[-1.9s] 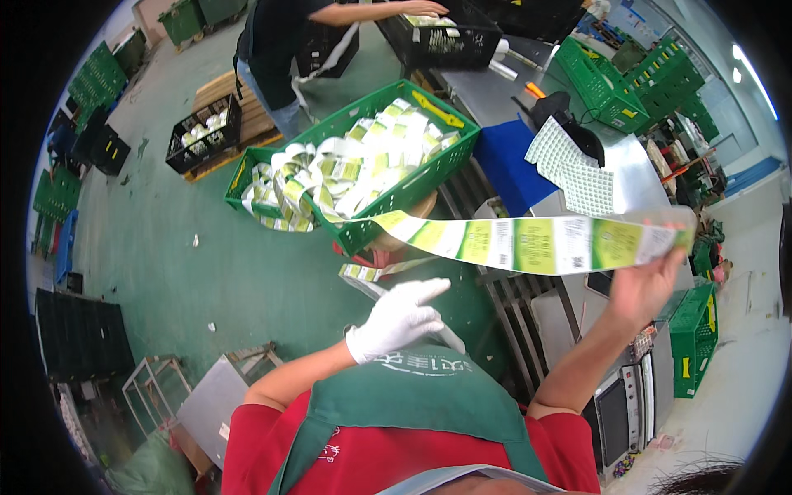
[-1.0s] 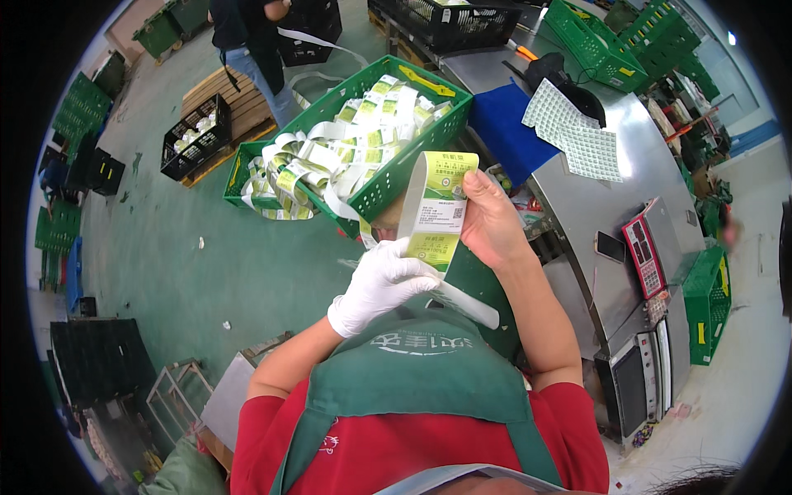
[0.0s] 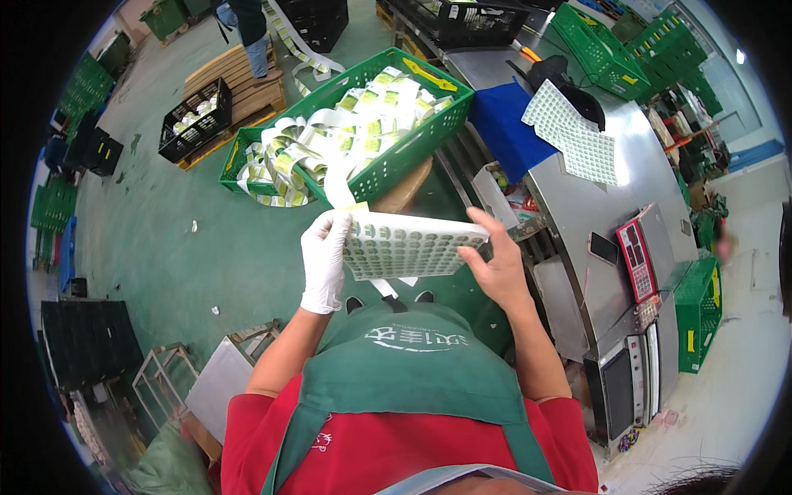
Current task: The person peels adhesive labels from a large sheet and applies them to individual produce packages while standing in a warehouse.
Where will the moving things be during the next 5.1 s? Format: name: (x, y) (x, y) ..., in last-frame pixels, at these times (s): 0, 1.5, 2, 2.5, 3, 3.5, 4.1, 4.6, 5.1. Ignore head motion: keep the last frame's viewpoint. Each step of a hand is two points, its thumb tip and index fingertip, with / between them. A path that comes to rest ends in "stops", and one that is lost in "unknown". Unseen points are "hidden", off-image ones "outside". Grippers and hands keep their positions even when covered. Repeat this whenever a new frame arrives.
long strip of green and white labels: (349, 205) (341, 196) (346, 200) (397, 235) (426, 230) (408, 230) (416, 241) (438, 214) (411, 241)
sheet of small round green stickers: (408, 246) (410, 238) (402, 244) (439, 275) (447, 296) (431, 276) (439, 288) (440, 303) (438, 278)
left hand: (343, 214)/(351, 215) (342, 209)/(345, 208) (349, 215)/(352, 212) (407, 263)/(405, 256) (437, 282)/(436, 275) (431, 271)/(430, 260) (420, 287)/(427, 274) (432, 296)/(427, 290) (423, 272)/(420, 264)
right hand: (464, 246)/(474, 210) (468, 212)/(469, 219) (469, 222)/(468, 216) (451, 197)/(450, 204) (432, 179)/(433, 187) (428, 230)/(446, 233) (434, 218)/(433, 239) (470, 163)/(448, 171) (446, 220)/(439, 224)

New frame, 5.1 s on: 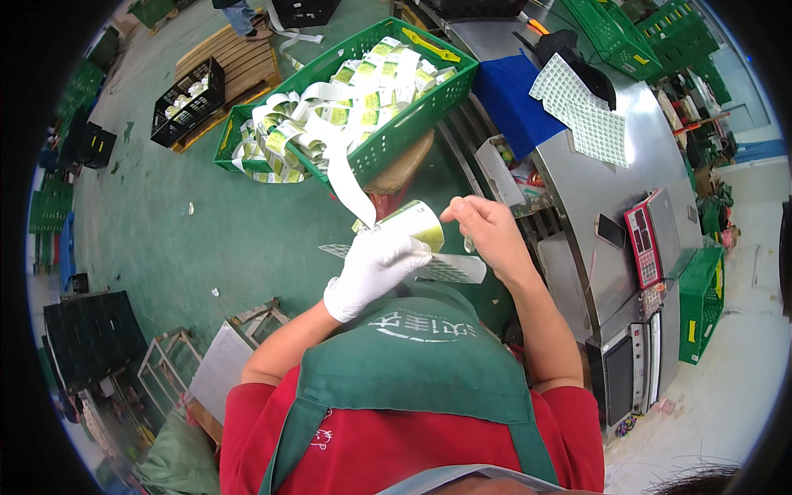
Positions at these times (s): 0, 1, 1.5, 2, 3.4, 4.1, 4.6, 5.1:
long strip of green and white labels: (411, 226) (396, 220) (439, 190) (458, 183) (446, 300) (488, 228) (457, 265) (431, 285)
sheet of small round green stickers: (441, 267) (418, 278) (448, 298) (434, 281) (383, 384) (401, 336) (463, 358) (440, 341)
left hand: (424, 260)/(421, 251) (422, 262)/(420, 253) (442, 286)/(441, 281) (418, 270)/(417, 259) (394, 365)/(402, 359) (403, 301)/(409, 285) (448, 334)/(450, 328) (435, 322)/(436, 316)
right hand: (450, 205)/(441, 207) (424, 223)/(427, 204) (454, 153)/(444, 157) (516, 122)/(503, 124) outside/(655, 489) (560, 198)/(534, 195) (488, 222)/(478, 225) (452, 298)/(459, 277)

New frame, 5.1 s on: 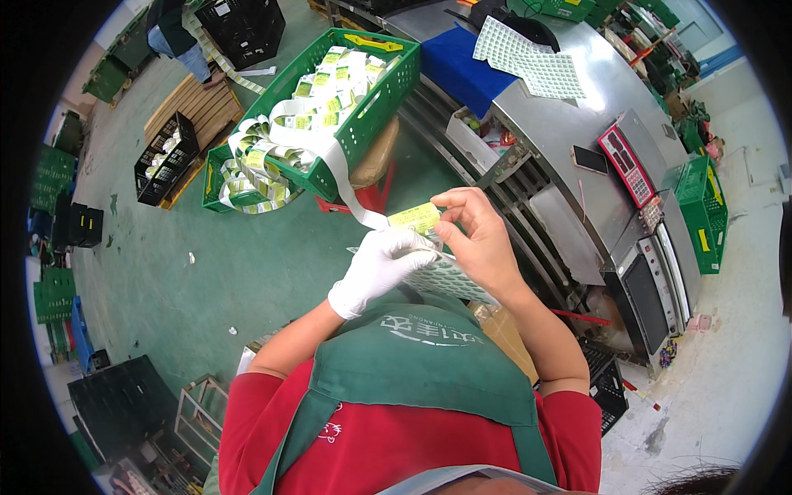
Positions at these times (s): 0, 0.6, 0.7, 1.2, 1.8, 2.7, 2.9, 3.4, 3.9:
long strip of green and white labels: (415, 220) (386, 213) (378, 205) (381, 204) (385, 205) (417, 229) (414, 230) (443, 217) (415, 232)
sheet of small round green stickers: (441, 277) (423, 263) (412, 247) (425, 257) (418, 260) (447, 274) (441, 279) (459, 313) (440, 281)
left hand: (430, 258)/(429, 254) (397, 239)/(400, 234) (385, 219)/(387, 217) (378, 212)/(380, 212) (386, 218)/(388, 213) (432, 269)/(431, 261) (435, 272)/(433, 265) (444, 300)/(443, 291) (438, 277)/(435, 267)
right hand: (437, 225)/(437, 203) (459, 227)/(465, 219) (458, 245)/(469, 236) (480, 247)/(488, 247) (462, 256)/(461, 256) (448, 224)/(450, 233) (437, 236)/(446, 242) (468, 177)/(459, 183) (437, 232)/(446, 217)

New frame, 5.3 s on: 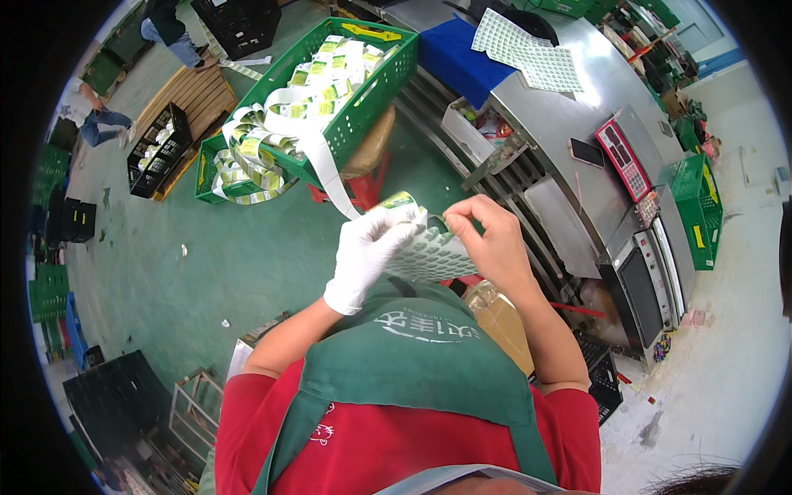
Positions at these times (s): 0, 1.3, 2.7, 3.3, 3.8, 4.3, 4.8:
long strip of green and white labels: (396, 205) (433, 202) (406, 226) (426, 200) (413, 221) (400, 213) (435, 200)
sheet of small round green stickers: (429, 254) (448, 299) (440, 280) (447, 287) (438, 268) (428, 274) (453, 295)
left hand: (411, 228)/(415, 221) (442, 287)/(436, 279) (427, 267)/(424, 258) (433, 277)/(432, 265) (433, 267)/(430, 258) (420, 246)/(419, 235) (437, 283)/(435, 275)
right hand: (452, 222)/(452, 214) (451, 142)/(452, 153) (428, 224)/(429, 208) (459, 169)/(456, 157) (439, 211)/(437, 192) (433, 235)/(435, 225) (450, 170)/(461, 148)

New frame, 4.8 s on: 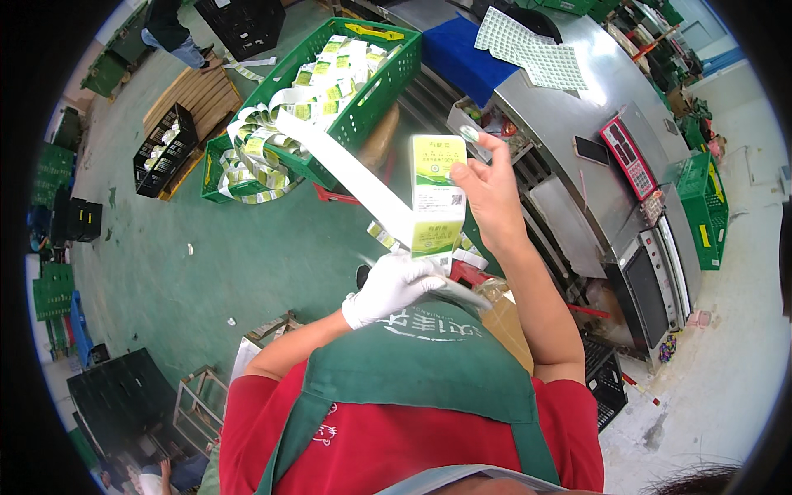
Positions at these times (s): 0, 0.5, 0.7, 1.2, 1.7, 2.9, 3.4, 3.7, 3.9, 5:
long strip of green and white labels: (437, 198) (405, 222) (406, 224) (338, 188) (355, 183) (441, 199) (398, 215) (401, 220) (428, 205) (435, 209)
sheet of small round green stickers: (455, 293) (431, 268) (429, 256) (423, 238) (435, 240) (440, 274) (448, 263) (442, 264) (434, 268) (452, 293)
left hand: (440, 281)/(437, 273) (431, 262)/(433, 253) (425, 261)/(430, 251) (364, 201)/(370, 199) (373, 198)/(377, 192) (432, 274)/(439, 261) (415, 247)/(419, 240) (412, 256)/(415, 242) (397, 256)/(399, 244) (428, 274)/(430, 269)
right hand: (452, 168)/(463, 146) (429, 224)/(435, 221) (436, 217)/(444, 198) (512, 216)/(516, 196) (495, 224)/(495, 224) (459, 147)/(455, 155) (467, 188)/(470, 194) (471, 187)/(468, 200) (485, 170)/(482, 181) (462, 167)/(463, 176)

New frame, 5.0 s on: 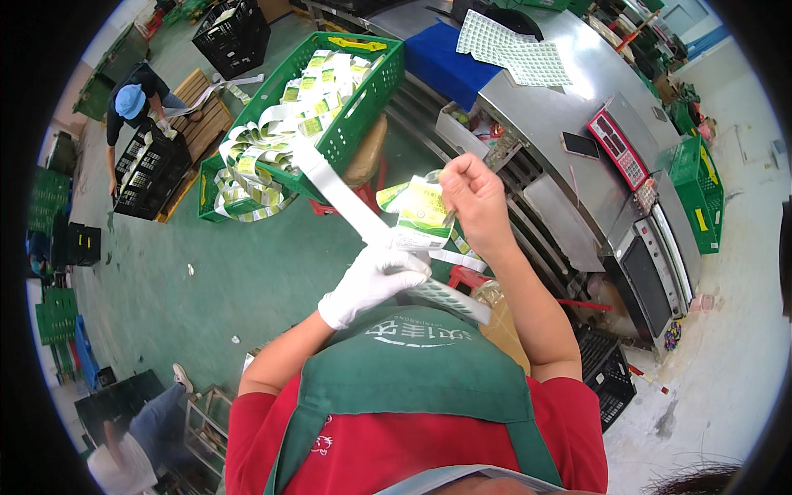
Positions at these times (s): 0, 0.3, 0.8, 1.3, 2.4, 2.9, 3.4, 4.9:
long strip of green and white labels: (421, 217) (426, 216) (407, 224) (423, 226) (415, 253) (405, 257) (410, 227) (396, 217)
sheet of small round green stickers: (445, 298) (453, 304) (438, 275) (442, 292) (337, 267) (331, 266) (442, 292) (426, 283)
left hand: (420, 281)/(422, 275) (423, 285)/(426, 280) (417, 263)/(420, 252) (426, 294)/(428, 279) (434, 286)/(440, 256) (412, 304)/(433, 277) (413, 272)/(417, 269) (417, 289)/(423, 272)
right hand: (443, 172)/(446, 181) (454, 172)/(455, 179) (467, 188)/(469, 199) (440, 186)/(442, 194) (449, 199)/(422, 241) (430, 206)/(413, 236) (424, 217)/(426, 228) (427, 243)/(434, 237)

